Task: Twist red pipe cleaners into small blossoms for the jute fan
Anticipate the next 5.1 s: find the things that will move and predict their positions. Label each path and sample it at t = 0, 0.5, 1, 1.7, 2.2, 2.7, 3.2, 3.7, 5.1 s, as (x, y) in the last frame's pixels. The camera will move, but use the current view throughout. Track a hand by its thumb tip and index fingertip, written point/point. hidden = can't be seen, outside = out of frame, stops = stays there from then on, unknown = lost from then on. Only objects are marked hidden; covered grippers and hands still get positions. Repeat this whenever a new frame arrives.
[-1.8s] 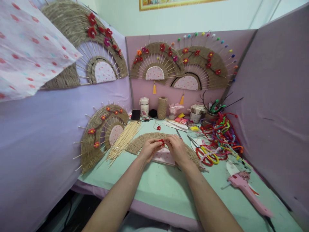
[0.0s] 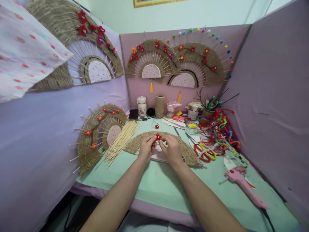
red pipe cleaner blossom: (158, 137) (159, 137) (160, 137) (158, 137) (159, 137) (159, 137) (156, 135) (158, 136) (161, 146)
left hand: (157, 136)/(158, 138) (158, 137)/(159, 139) (157, 136)/(158, 133) (157, 137)/(159, 136) (159, 138)/(161, 137) (159, 138)/(161, 137) (156, 135)/(158, 134) (159, 137)/(160, 136) (164, 144)/(164, 148)
right hand: (161, 141)/(160, 141) (162, 140)/(161, 141) (163, 139)/(161, 139) (160, 140)/(159, 141) (160, 140)/(159, 141) (162, 140)/(159, 140) (162, 139)/(159, 138) (161, 138)/(159, 140) (164, 143)/(165, 145)

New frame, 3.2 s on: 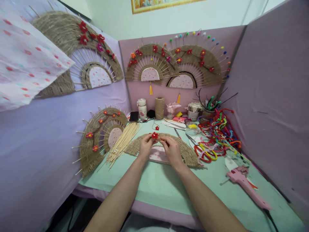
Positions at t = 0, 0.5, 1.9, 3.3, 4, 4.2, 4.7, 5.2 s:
red pipe cleaner blossom: (155, 136) (157, 138) (161, 147) (157, 137) (158, 139) (158, 138) (160, 140) (160, 140)
left hand: (156, 136)/(157, 135) (158, 139)/(159, 137) (163, 145)/(163, 149) (158, 139)/(159, 137) (159, 141)/(161, 143) (158, 140)/(160, 141) (160, 142)/(162, 144) (161, 141)/(163, 142)
right hand: (161, 140)/(159, 139) (160, 139)/(158, 141) (163, 144)/(164, 146) (161, 141)/(160, 138) (161, 141)/(158, 141) (164, 137)/(162, 136) (164, 138)/(162, 139) (163, 138)/(162, 140)

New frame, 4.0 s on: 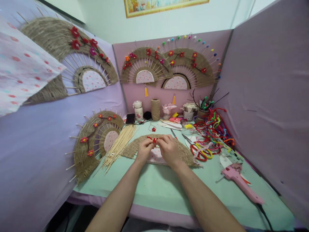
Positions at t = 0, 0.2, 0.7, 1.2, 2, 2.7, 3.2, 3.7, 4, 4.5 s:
left hand: (156, 143)/(157, 145) (154, 141)/(156, 143) (156, 143)/(158, 146) (157, 143)/(160, 143) (157, 143)/(160, 143) (152, 139)/(153, 141) (153, 139)/(155, 139) (152, 140)/(154, 140) (153, 142)/(154, 141) (153, 144)/(156, 143)
right hand: (157, 142)/(154, 143) (160, 139)/(158, 138) (160, 139)/(158, 141) (158, 139)/(158, 142) (157, 144)/(156, 141) (161, 137)/(160, 135) (160, 138)/(159, 137) (158, 141)/(157, 140) (156, 144)/(153, 143) (156, 143)/(153, 143)

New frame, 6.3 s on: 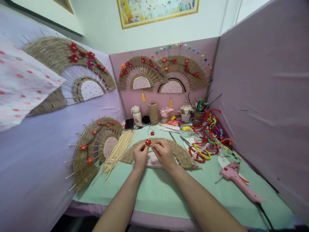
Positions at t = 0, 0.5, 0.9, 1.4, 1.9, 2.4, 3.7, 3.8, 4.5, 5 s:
left hand: (149, 144)/(150, 144) (150, 144)/(151, 143) (150, 145)/(152, 146) (150, 145)/(151, 144) (150, 143)/(151, 142) (152, 145)/(152, 143) (154, 148)/(155, 146) (154, 148)/(153, 145) (155, 148)/(149, 136) (151, 145)/(149, 143)

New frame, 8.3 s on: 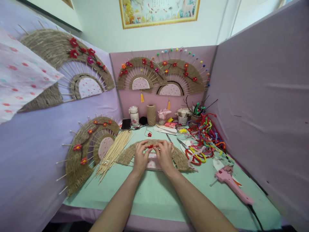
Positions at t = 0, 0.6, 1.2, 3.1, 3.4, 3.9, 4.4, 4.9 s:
red pipe cleaner blossom: (151, 147) (150, 146) (150, 146) (146, 144) (144, 142) (137, 141) (139, 141) (144, 143)
small red-handled scissors: hidden hidden hidden hidden (184, 119) (155, 144) (151, 152) (151, 151)
left hand: (150, 148)/(152, 145) (150, 147)/(151, 146) (150, 147)/(151, 146) (145, 145)/(146, 144) (143, 143)/(144, 142) (138, 142)/(136, 141) (139, 142)/(138, 142) (145, 145)/(145, 143)
right hand: (155, 146)/(154, 147) (154, 147)/(153, 147) (154, 147)/(154, 147) (185, 119)/(186, 118) (183, 121)/(181, 120) (151, 147)/(152, 143) (152, 154)/(150, 147) (151, 154)/(150, 147)

